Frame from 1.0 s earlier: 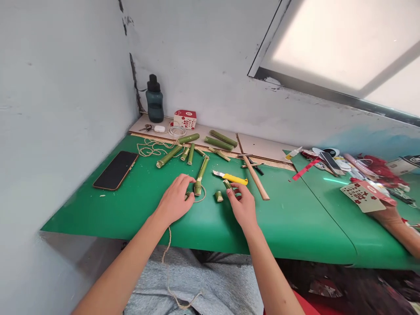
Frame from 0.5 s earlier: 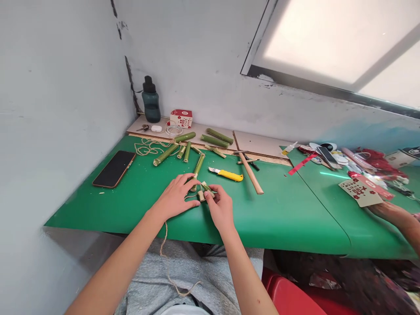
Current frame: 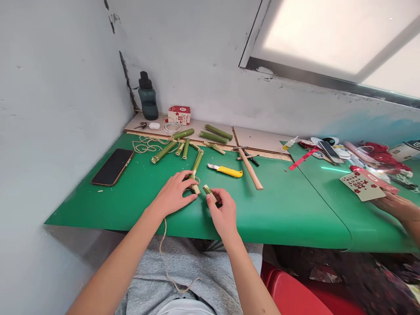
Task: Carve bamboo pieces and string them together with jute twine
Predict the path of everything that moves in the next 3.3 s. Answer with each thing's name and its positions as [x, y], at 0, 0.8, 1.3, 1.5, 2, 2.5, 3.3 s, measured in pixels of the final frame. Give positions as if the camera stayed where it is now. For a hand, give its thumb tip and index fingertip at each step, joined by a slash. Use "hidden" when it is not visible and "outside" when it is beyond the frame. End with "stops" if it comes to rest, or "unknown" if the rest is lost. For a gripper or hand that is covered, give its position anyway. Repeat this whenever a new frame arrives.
thin green bamboo tube: [211, 194] [206, 202] stops
left hand: [195, 194]/[198, 186] [194, 195]/[200, 183] [195, 193]/[197, 177] [184, 181]/[187, 174] [180, 180]/[183, 175] [182, 180]/[185, 178] [198, 145]/[200, 145]
right hand: [208, 195]/[208, 193] [203, 203]/[202, 197] [203, 201]/[202, 196] [203, 201]/[202, 196] [204, 201]/[203, 196] stops

